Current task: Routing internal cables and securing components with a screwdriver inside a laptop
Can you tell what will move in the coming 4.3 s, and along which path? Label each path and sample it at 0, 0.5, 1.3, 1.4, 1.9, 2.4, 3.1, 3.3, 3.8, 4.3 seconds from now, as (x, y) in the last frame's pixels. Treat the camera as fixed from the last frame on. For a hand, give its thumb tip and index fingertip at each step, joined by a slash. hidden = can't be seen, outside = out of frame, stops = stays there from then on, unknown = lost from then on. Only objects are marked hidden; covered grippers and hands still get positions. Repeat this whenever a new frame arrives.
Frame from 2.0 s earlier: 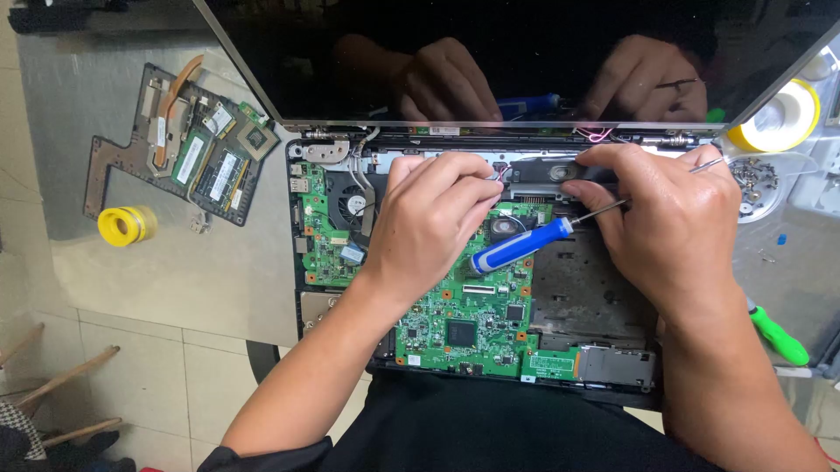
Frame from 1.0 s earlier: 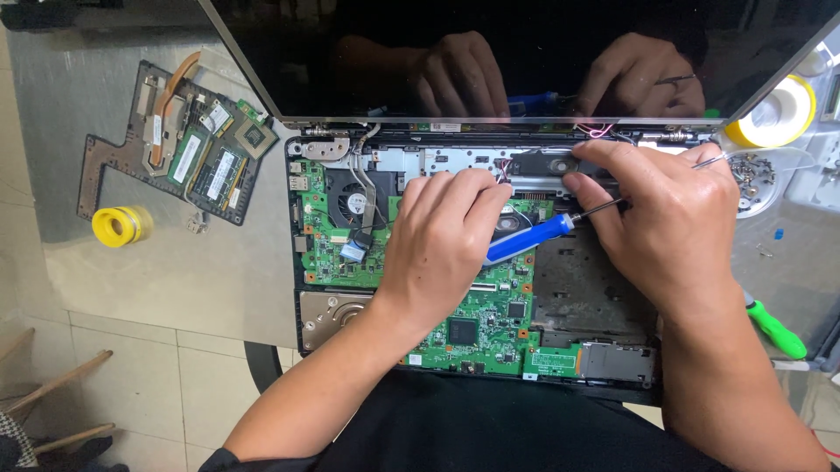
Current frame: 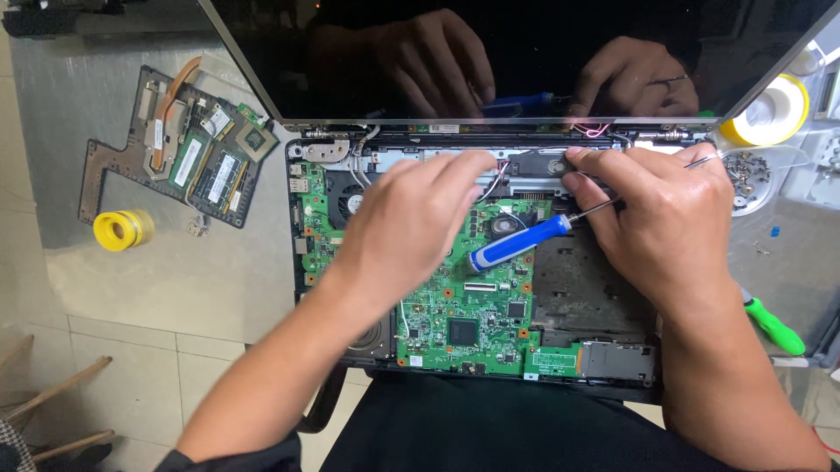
blue-handled screwdriver: (559, 224) (562, 227) (561, 229) (561, 229) (562, 230) (747, 205) (663, 133) (664, 100) (666, 113) (661, 93)
thin white and gray antenna cables: (491, 186) (502, 178) (484, 215) (486, 215) (530, 156) (523, 161) stops
left hand: (472, 194)/(493, 163) (467, 170)/(485, 161) (493, 170)/(541, 151) (499, 169)/(548, 150) (492, 182)/(515, 170) (478, 191)/(530, 168) (533, 248)/(525, 165) (532, 246)/(526, 168) (526, 258)/(527, 169) (525, 250)/(527, 175)
right hand: (571, 167)/(576, 158) (576, 170)/(576, 157) (577, 173)/(580, 158) (576, 173)/(581, 160) (575, 176)/(592, 173) (762, 178)/(681, 193) (565, 131)/(588, 134) (566, 122)/(608, 110) (574, 122)/(599, 126) (564, 112)/(596, 122)

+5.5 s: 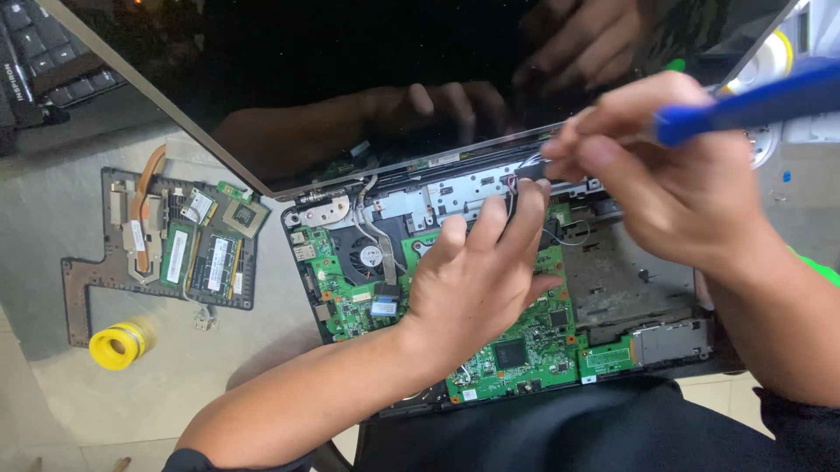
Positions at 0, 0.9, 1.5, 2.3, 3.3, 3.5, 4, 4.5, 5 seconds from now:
blue-handled screwdriver: (680, 123) (625, 316) (623, 349) (651, 224) (655, 220) (653, 212) (642, 231) (637, 229) (630, 237)
black laptop speaker module: (533, 170) (574, 170) (573, 168) (570, 169) stops
thin white and gray antenna cables: (522, 165) (550, 154) (550, 154) (563, 153) (568, 154) (566, 155) stops
left hand: (557, 279)/(528, 190) (547, 291)/(546, 190) (535, 267)/(543, 209) (558, 262)/(546, 187) (554, 255)/(545, 188) (554, 255)/(545, 190) (551, 256)/(543, 190) stops
right hand: (585, 141)/(592, 126) (567, 243)/(577, 223) (547, 290)/(547, 253) (615, 136)/(628, 139) (612, 142)/(648, 136) (618, 136)/(655, 131) (603, 157)/(615, 145) (586, 170)/(610, 149) (584, 169)/(612, 157)

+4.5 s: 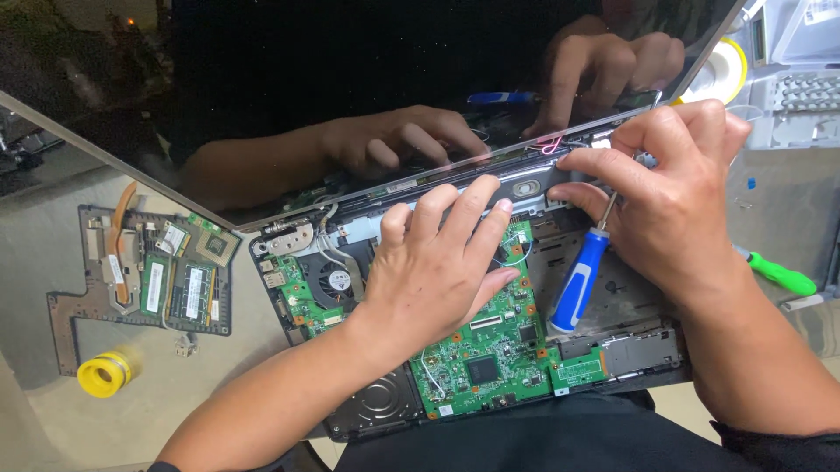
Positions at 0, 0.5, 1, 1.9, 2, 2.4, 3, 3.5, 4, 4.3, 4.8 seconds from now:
blue-handled screwdriver: (596, 241) (589, 249) (593, 249) (579, 252) (579, 252) (592, 250) (601, 247) (606, 250) (604, 251) (598, 255) (607, 249)
left hand: (511, 271)/(498, 207) (510, 270)/(500, 204) (509, 268)/(508, 192) (508, 265)/(507, 195) (509, 264)/(508, 194) (510, 265)/(510, 192) (513, 264)/(509, 191) (513, 269)/(511, 195) stops
right hand: (545, 183)/(566, 162) (542, 183)/(567, 171) (547, 183)/(567, 162) (554, 168)/(546, 167) (551, 174)/(553, 160) (555, 179)/(568, 163) (564, 168)/(600, 180) (564, 175)/(588, 163) (566, 173)/(584, 164) (563, 176)/(566, 166) (563, 179)/(587, 168)

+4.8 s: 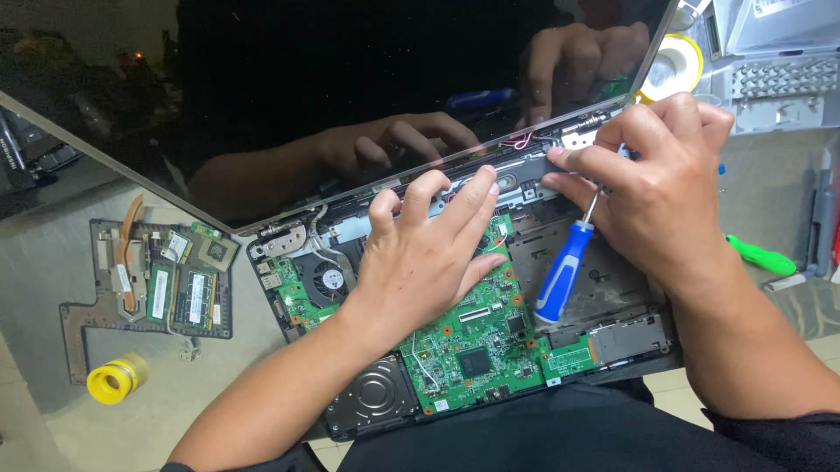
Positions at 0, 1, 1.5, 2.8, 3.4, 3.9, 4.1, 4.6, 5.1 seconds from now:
left hand: (498, 255)/(487, 190) (495, 256)/(490, 187) (499, 254)/(490, 189) (501, 252)/(490, 186) (500, 254)/(493, 188) (504, 246)/(496, 212) (495, 232)/(466, 192) (475, 219)/(445, 159) (437, 198)/(449, 170)
right hand: (537, 171)/(557, 158) (550, 170)/(564, 156) (554, 169)/(565, 154) (549, 165)/(562, 152) (552, 160)/(556, 157) (544, 141)/(549, 148) (552, 134)/(565, 137) (561, 139)/(571, 139) (542, 173)/(574, 166)

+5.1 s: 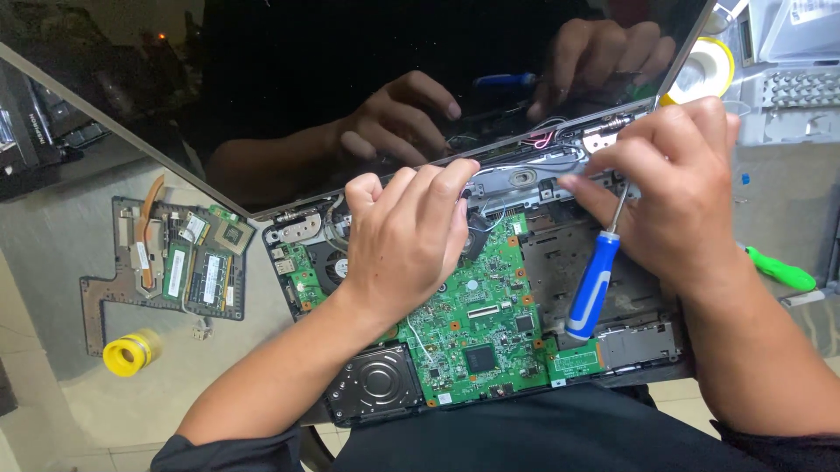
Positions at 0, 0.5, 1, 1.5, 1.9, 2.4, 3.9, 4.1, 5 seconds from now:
blue-handled screwdriver: (606, 245) (586, 247) (599, 256) (614, 245) (617, 243) (616, 247) (610, 239) (611, 241) (599, 223)
black laptop speaker module: (522, 177) (527, 182) (532, 207) (529, 203) (529, 203) (529, 203) (532, 203) (532, 204) (536, 213)
left hand: (453, 193)/(467, 166) (459, 200)/(476, 179) (472, 212)/(472, 178) (445, 208)/(474, 185) (448, 203)/(478, 184) (449, 193)/(482, 175) (464, 198)/(476, 179) (462, 195)/(474, 181) (457, 192)/(462, 206)
right hand: (560, 173)/(593, 168) (543, 179)/(556, 154) (551, 189)/(550, 170) (562, 180)/(576, 165) (568, 175)/(578, 158) (566, 174)/(570, 160) (571, 162)/(583, 156) (570, 164)/(588, 159) (563, 149)/(581, 140)

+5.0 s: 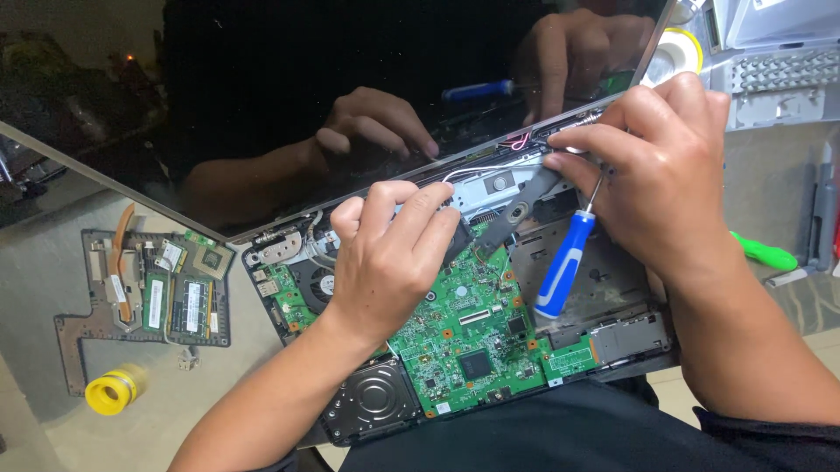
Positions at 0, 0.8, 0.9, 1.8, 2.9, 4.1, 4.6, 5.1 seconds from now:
blue-handled screwdriver: (583, 223) (565, 221) (566, 220) (551, 224) (567, 237) (571, 221) (566, 221) (561, 215)
left hand: (439, 203)/(445, 217) (449, 217)/(455, 222) (441, 209)/(455, 216) (459, 222)/(461, 219) (450, 210)/(462, 201) stops
right hand: (542, 152)/(558, 141) (549, 137)/(561, 145) (546, 143)/(562, 146) (533, 144)/(552, 140) (538, 145)/(574, 168) (547, 144)/(556, 143) (556, 133)/(563, 139) (552, 117)/(562, 132)

